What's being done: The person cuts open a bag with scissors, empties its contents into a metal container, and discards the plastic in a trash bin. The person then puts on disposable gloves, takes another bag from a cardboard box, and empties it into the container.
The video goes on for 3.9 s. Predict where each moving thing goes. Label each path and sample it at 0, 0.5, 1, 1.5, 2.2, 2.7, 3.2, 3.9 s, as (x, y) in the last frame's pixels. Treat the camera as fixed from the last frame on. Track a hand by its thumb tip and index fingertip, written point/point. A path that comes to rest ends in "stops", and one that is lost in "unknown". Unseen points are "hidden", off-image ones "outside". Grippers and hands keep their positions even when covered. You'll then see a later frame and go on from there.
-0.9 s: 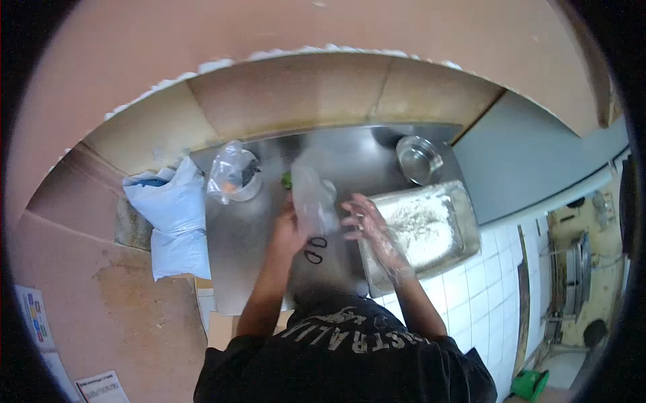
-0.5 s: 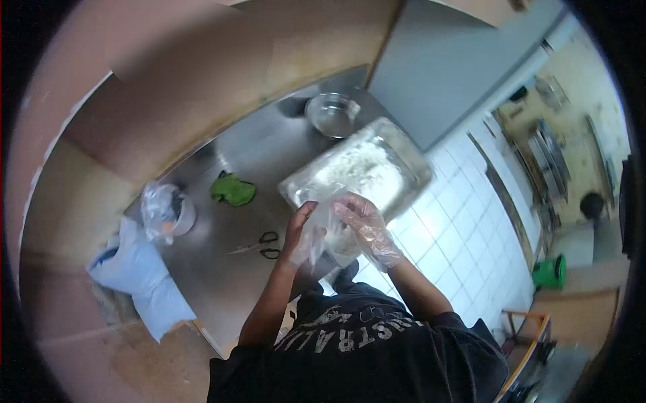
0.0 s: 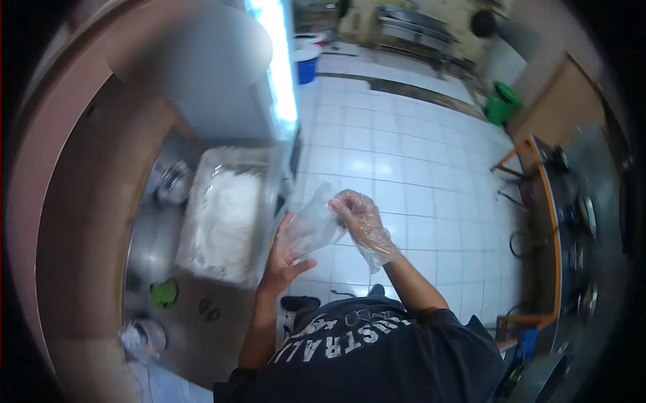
clear disposable plastic glove: (314, 224) (471, 261) (484, 280) (484, 282) (483, 271) (480, 265) (492, 265) (478, 247)
left hand: (296, 247)/(297, 219) (452, 256)/(449, 251) (484, 265)/(480, 269) (474, 263)/(472, 265) (475, 273)/(473, 274) (463, 254)/(465, 251) (481, 272)/(485, 269) (472, 235)/(470, 241)
right hand: (332, 204)/(334, 210) (504, 253)/(495, 257) (516, 278)/(526, 268) (490, 269)/(487, 265) (487, 275)/(478, 278) (488, 274)/(487, 281) (494, 273)/(489, 279) (468, 272)/(468, 271)

